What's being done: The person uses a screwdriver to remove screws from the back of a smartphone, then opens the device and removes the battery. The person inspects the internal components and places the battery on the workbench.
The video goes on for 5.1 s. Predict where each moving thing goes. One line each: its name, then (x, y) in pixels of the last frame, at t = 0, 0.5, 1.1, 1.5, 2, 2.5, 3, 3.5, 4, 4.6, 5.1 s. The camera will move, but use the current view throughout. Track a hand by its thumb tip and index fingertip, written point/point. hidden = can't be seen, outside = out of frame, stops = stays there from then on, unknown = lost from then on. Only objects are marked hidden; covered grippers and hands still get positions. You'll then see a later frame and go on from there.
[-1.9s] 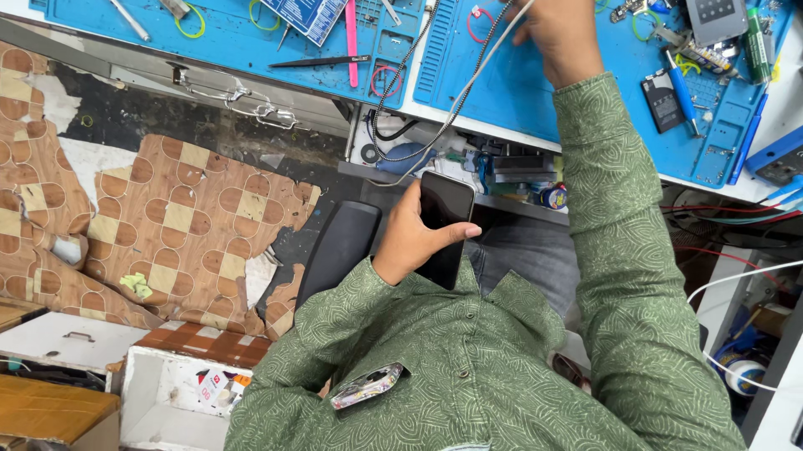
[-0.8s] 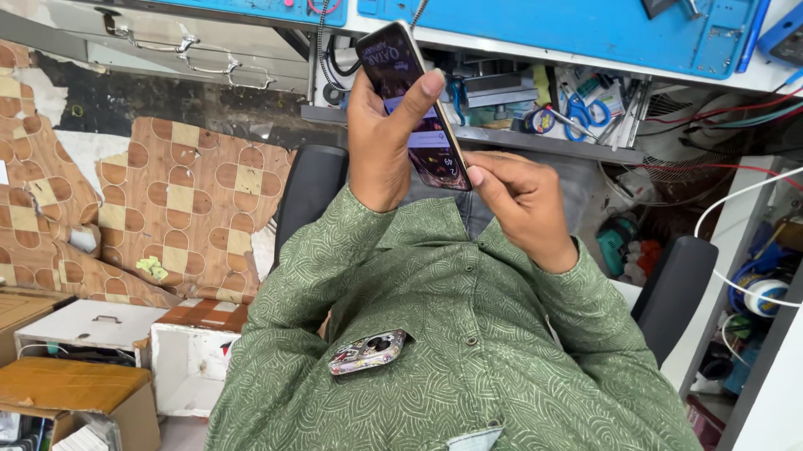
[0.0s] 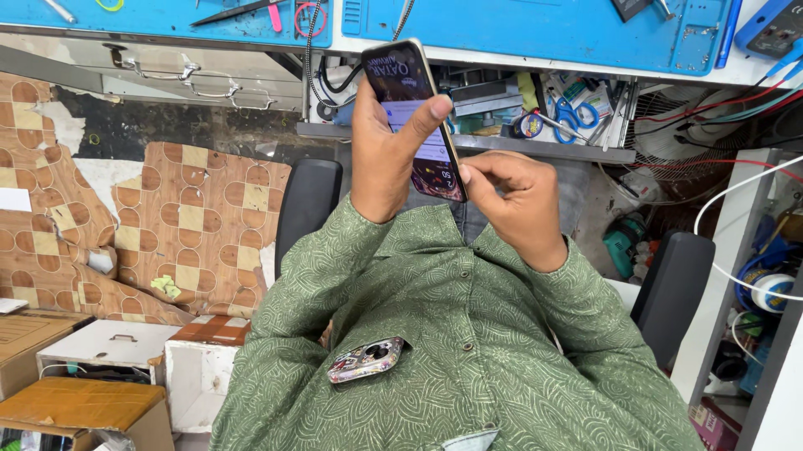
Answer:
smartphone: (414, 123) (455, 169) (458, 149) (456, 146) (476, 176) (481, 182) (467, 145) (405, 115) (406, 108) (431, 136) (448, 155)
left hand: (442, 103)/(415, 73) (474, 150)/(465, 111) (490, 175)/(449, 116) (484, 180)/(440, 115) (486, 203)/(459, 143) (470, 201)/(469, 160) (461, 179)/(482, 61) (396, 106)/(396, 83) (419, 100)/(401, 70) (443, 125)/(433, 84) (458, 146)/(456, 103)
right hand: (466, 169)/(460, 167) (489, 147)/(496, 90) (513, 133)/(507, 115) (511, 144)/(505, 130) (517, 171)/(499, 124) (513, 169)/(504, 147) (489, 128)/(491, 102) (459, 164)/(463, 142) (463, 184)/(461, 157) (462, 173)/(469, 142) (475, 155)/(489, 78)

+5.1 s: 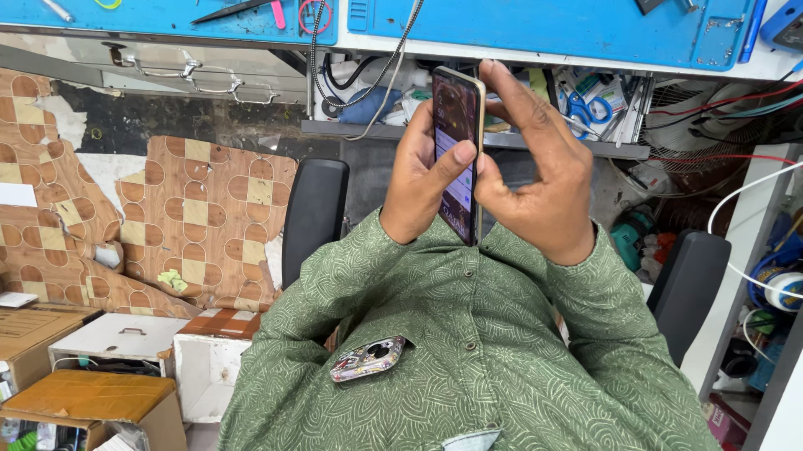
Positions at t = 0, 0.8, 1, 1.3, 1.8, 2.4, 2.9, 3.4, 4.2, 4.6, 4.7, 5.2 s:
smartphone: (458, 155) (470, 175) (470, 173) (467, 169) (463, 169) (461, 239) (479, 238) (475, 197) stops
gray phone back frame: hidden hidden hidden hidden hidden (466, 229) (484, 228) (477, 188) (477, 187) (475, 186) stops
left hand: (467, 145)/(465, 100) (493, 199)/(482, 118) (493, 199)/(479, 121) (495, 202)/(465, 119) (488, 207)/(461, 122) (410, 215)/(557, 218) (425, 190)/(531, 204) (419, 173)/(480, 177) (426, 176)/(478, 179) (425, 168)/(492, 179) (423, 166)/(490, 177) (438, 164)/(490, 172)
right hand: (485, 156)/(502, 78) (507, 134)/(500, 103) (508, 135)/(501, 112) (513, 140)/(507, 123) (512, 151)/(509, 136) (577, 141)/(572, 114) (585, 150)/(585, 125) (504, 187)/(531, 180) (502, 175)/(524, 175) (502, 175)/(524, 174) (500, 174)/(523, 166) (482, 177)/(479, 105)

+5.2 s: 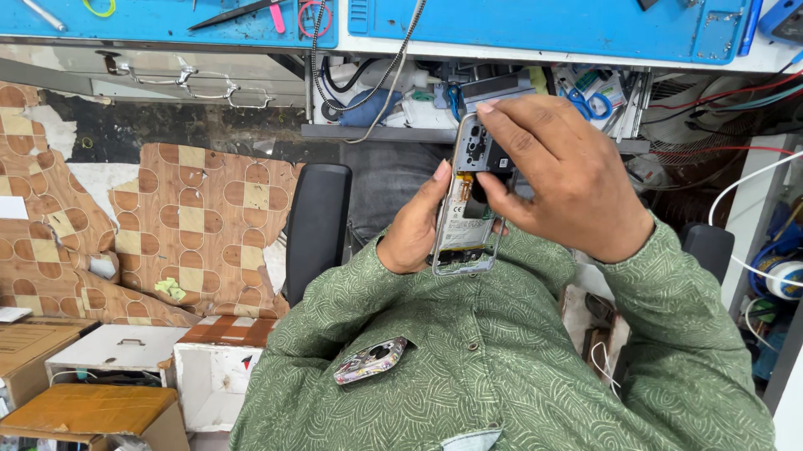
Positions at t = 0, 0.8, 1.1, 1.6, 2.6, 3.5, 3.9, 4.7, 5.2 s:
smartphone: (473, 197) (446, 245) (430, 267) (430, 270) (425, 271) (420, 255) (424, 241) (452, 211) (458, 198)
gray phone back frame: (474, 189) (451, 245) (436, 270) (436, 272) (433, 272) (429, 258) (433, 243) (457, 206) (462, 192)
left hand: (440, 164)/(493, 171) (456, 213)/(469, 236) (449, 239)/(446, 268) (450, 241)/(446, 271) (445, 243)/(445, 270) (425, 220)/(442, 247) (418, 203)/(448, 233) (418, 180)/(475, 199) (420, 182)/(473, 189)
right hand: (487, 177)/(484, 106) (490, 229)/(498, 196) (474, 252)/(486, 227) (473, 254)/(490, 232) (468, 251)/(488, 228) (452, 265)/(479, 223) (449, 250)/(473, 191) (475, 203)/(500, 147) (467, 202)/(467, 179)

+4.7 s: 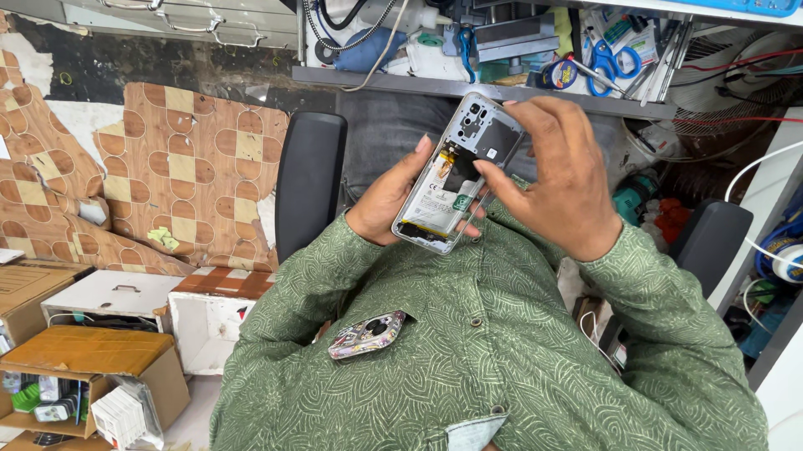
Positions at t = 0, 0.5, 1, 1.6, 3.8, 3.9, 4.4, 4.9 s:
smartphone: (455, 174) (462, 160) (467, 154) (468, 157) (457, 127) (455, 125) (449, 121) (433, 110)
gray phone back frame: (460, 169) (467, 154) (472, 147) (472, 150) hidden hidden hidden hidden
left hand: (420, 138)/(480, 162) (423, 140)/(479, 151) (433, 141)/(481, 142) (435, 141)/(483, 136) (457, 131)/(472, 86) (455, 132)/(470, 86) (438, 121)/(458, 80) (383, 99)/(449, 70)
right hand: (481, 166)/(514, 105) (472, 165)/(475, 140) (473, 149)/(469, 140) (476, 147)/(470, 142) outside (559, 50)/(569, 26) (485, 114)/(485, 91) (469, 138)/(493, 98)

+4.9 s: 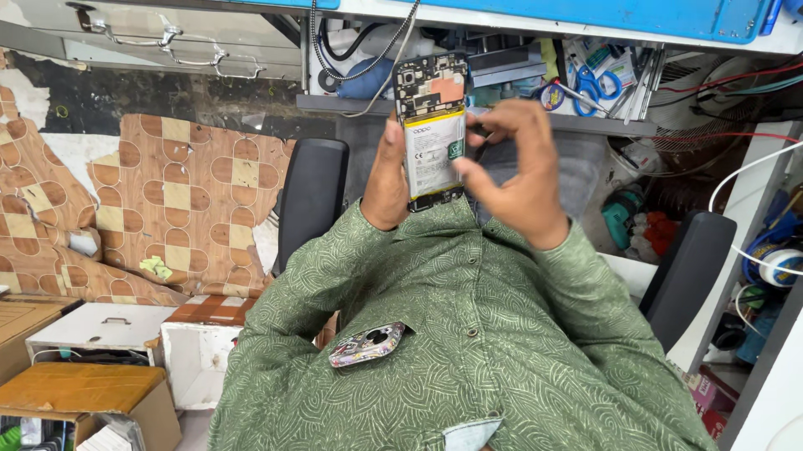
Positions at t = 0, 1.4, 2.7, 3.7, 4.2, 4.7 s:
smartphone: (433, 133) (417, 120) (433, 132) (409, 125) (411, 125) (405, 121)
left hand: (386, 123)/(446, 95) (384, 128)/(410, 82) (395, 132)/(430, 94) (363, 124)/(429, 101) (375, 143)/(412, 97) (360, 133)/(407, 102)
right hand: (467, 158)/(489, 120) (438, 151)/(447, 132) (463, 147)/(472, 156) (463, 155)/(477, 148) (449, 147)/(460, 142) (454, 140)/(463, 139)

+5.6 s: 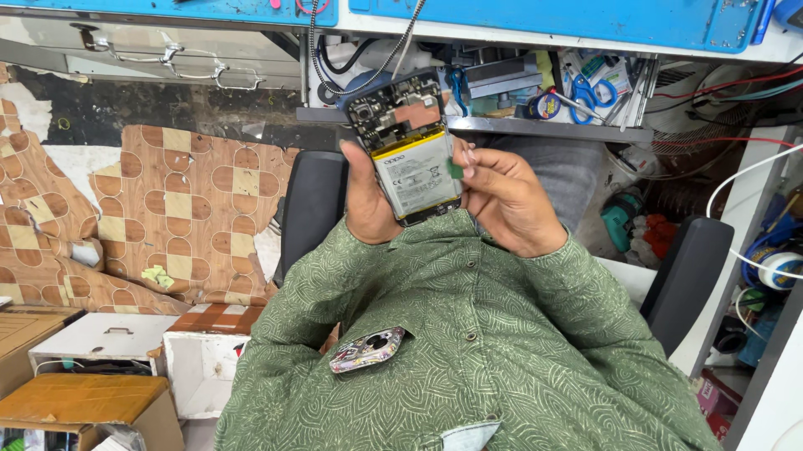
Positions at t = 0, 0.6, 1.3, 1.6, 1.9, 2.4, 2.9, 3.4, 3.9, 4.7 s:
smartphone: (408, 148) (455, 151) (471, 183) (474, 208) (478, 210) (476, 182) (446, 211) (448, 235) (452, 239) (460, 246)
left hand: (339, 145)/(439, 126) (425, 169)/(463, 136) (449, 199)/(481, 157) (451, 213)/(484, 189) (450, 212)/(484, 197) (455, 202)/(474, 177) (424, 202)/(462, 196) (440, 226)/(472, 231) (444, 235)/(478, 240) (452, 249)/(484, 240)
right hand: (468, 168)/(456, 165) (458, 183)/(486, 164) (475, 210)/(498, 221) (481, 234)/(506, 245) (488, 238)/(513, 249) (476, 212)/(489, 208) (466, 229)/(470, 235) (472, 251)/(471, 266) (477, 260)/(479, 272) (483, 270)/(492, 281)

